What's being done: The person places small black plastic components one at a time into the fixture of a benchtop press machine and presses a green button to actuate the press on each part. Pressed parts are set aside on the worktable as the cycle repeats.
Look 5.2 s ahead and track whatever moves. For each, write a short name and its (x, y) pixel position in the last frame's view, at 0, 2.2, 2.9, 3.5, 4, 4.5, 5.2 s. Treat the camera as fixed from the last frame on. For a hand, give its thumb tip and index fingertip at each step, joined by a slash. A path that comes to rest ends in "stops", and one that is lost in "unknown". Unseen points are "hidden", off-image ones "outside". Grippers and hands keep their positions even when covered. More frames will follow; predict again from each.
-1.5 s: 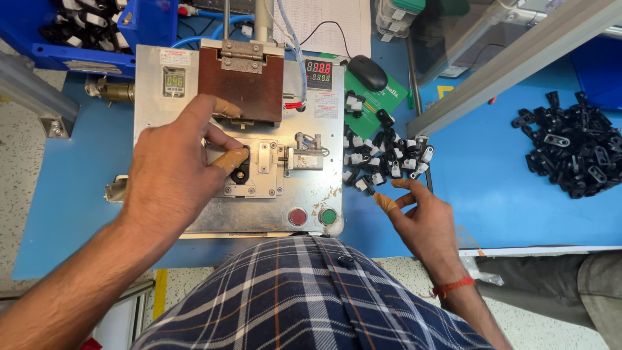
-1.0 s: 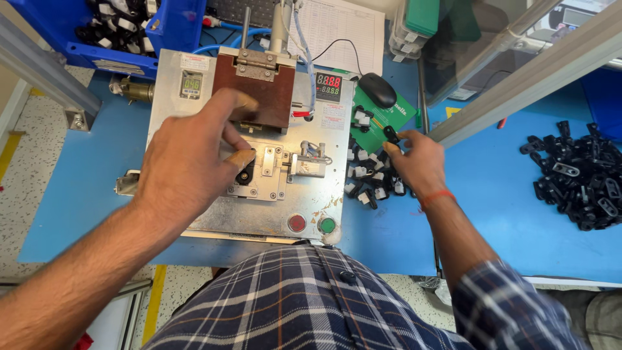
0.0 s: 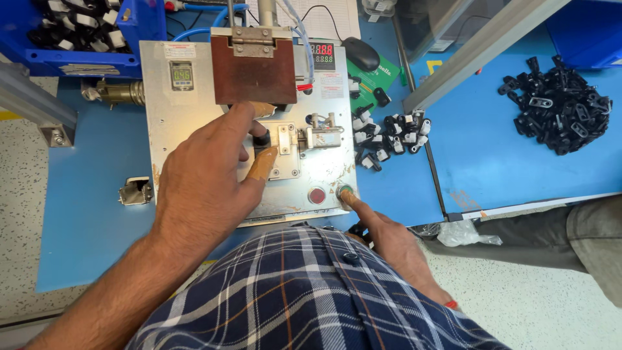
black and white plastic component: (359, 231) (257, 149) stops
black and white plastic component: hidden hidden hidden hidden hidden (423, 120) (400, 132)
left hand: (265, 161)/(255, 127) (4, 25)/outside (255, 143)/(256, 121) (259, 140)/(250, 101) (265, 138)/(246, 105) (254, 139)/(245, 98) (265, 141)/(256, 98)
right hand: (344, 237)/(346, 190) (299, 200)/(324, 184) (321, 238)/(340, 190) (354, 218)/(360, 171) (389, 185)/(399, 168) (417, 125)/(425, 129) (412, 145)/(407, 141)

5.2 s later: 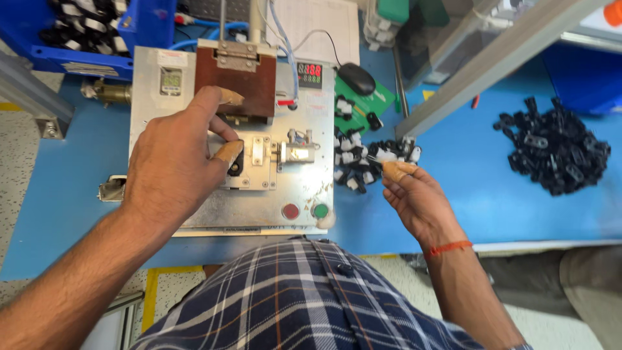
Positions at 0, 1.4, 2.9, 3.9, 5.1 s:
black and white plastic component: (235, 160) (235, 160) (225, 154) (70, 163) hidden
black and white plastic component: (385, 158) (349, 180) (305, 243) (216, 157) (238, 167)
left hand: (234, 151)/(229, 108) (198, 168)/(192, 136) (222, 157)/(214, 128) (38, 158)/(32, 121) (124, 217)/(105, 175)
right hand: (396, 172)/(392, 167) (337, 182)/(345, 177) (309, 246)/(303, 231) (183, 149)/(198, 134) (204, 162)/(235, 143)

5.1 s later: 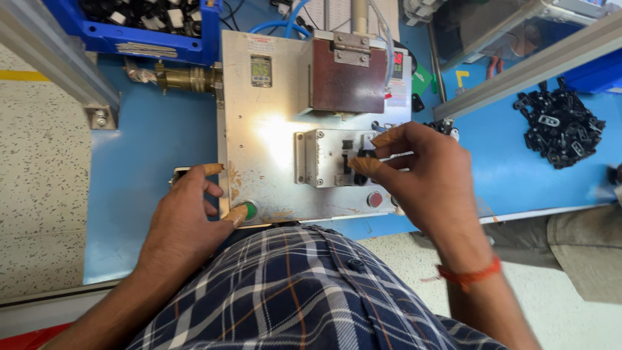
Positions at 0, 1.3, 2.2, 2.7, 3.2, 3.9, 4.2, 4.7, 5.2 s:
black and white plastic component: (363, 165) (351, 157) stops
black and white plastic component: hidden hidden (411, 167) (411, 167) (411, 167) (414, 165) (415, 166) (424, 223) hidden
left hand: (250, 216)/(215, 174) (267, 144)/(233, 101) (376, 160)/(381, 140) (376, 153)/(378, 131) (371, 151)/(361, 118) (366, 151)/(364, 109) (370, 151)/(373, 106) (388, 164)/(389, 130) (377, 163)/(373, 130)
right hand: (360, 167)/(381, 146) (361, 166)/(384, 147) (398, 253)/(409, 199) (400, 241)/(409, 194) (433, 193)/(446, 173) (412, 170)/(420, 161) (411, 174)/(426, 159) (428, 234)/(427, 192) (415, 251)/(405, 208)

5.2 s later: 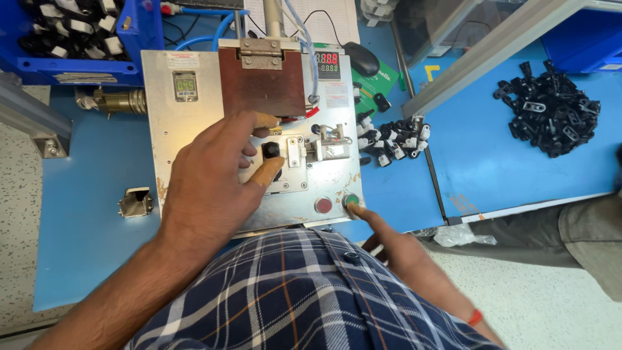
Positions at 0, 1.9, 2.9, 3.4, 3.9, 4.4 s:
black and white plastic component: (364, 161) (364, 161) (364, 161) (364, 161) (365, 161) (396, 174)
left hand: (278, 165)/(265, 131) (27, 54)/outside (278, 157)/(281, 132) (280, 154)/(267, 125) (284, 155)/(277, 114) (283, 156)/(272, 123)
right hand: (361, 258)/(352, 211) (307, 229)/(338, 199) (350, 245)/(361, 203) (379, 181)/(382, 160) (365, 174)/(361, 156) (399, 175)/(395, 162)

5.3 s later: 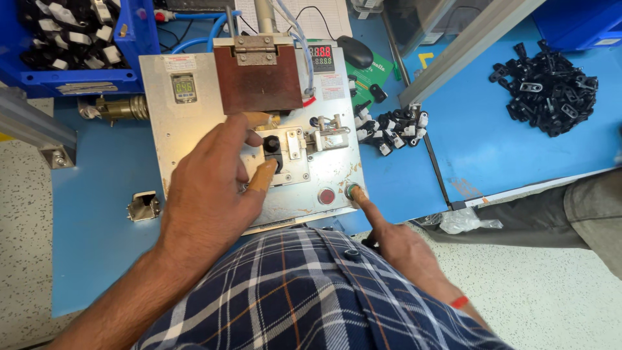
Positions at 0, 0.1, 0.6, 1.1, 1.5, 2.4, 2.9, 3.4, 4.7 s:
black and white plastic component: (273, 153) (273, 153) (273, 154) (211, 173) (158, 189) hidden hidden hidden hidden
black and white plastic component: (370, 241) (363, 235) (342, 221) (285, 160) (278, 152) stops
black and white plastic component: hidden hidden hidden hidden hidden (385, 147) (385, 147) (385, 147) (397, 158)
left hand: (269, 172)/(252, 142) (274, 166)/(255, 136) (275, 151)/(271, 114) (119, 13)/outside (143, 178)/(124, 142) (244, 171)/(236, 139) (279, 148)/(276, 121) (283, 145)/(265, 113) (286, 144)/(269, 111)
right hand: (362, 243)/(358, 193) (356, 238)/(356, 202) (357, 219)/(351, 199) (268, 157)/(283, 144) (255, 142)/(266, 131) (333, 243)/(354, 187) (351, 241)/(360, 184) (387, 178)/(395, 162) (407, 159)/(404, 146)

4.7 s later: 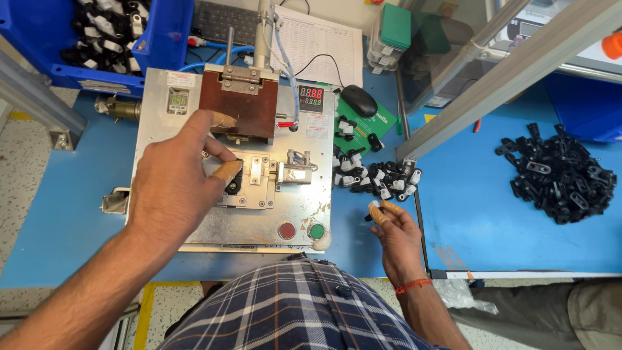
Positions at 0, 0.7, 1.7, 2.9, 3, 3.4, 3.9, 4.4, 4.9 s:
black and white plastic component: (374, 211) (319, 282) (258, 281) (229, 178) stops
left hand: (229, 170)/(218, 135) (218, 181)/(222, 143) (210, 170)/(211, 132) unknown
right hand: (381, 215)/(382, 201) (295, 292)/(312, 232) (247, 266)/(261, 261) (242, 204)/(268, 198) (256, 238)/(292, 221) (266, 282)/(310, 233) (292, 284)/(316, 231) (329, 253)/(338, 212) (353, 195)/(365, 180)

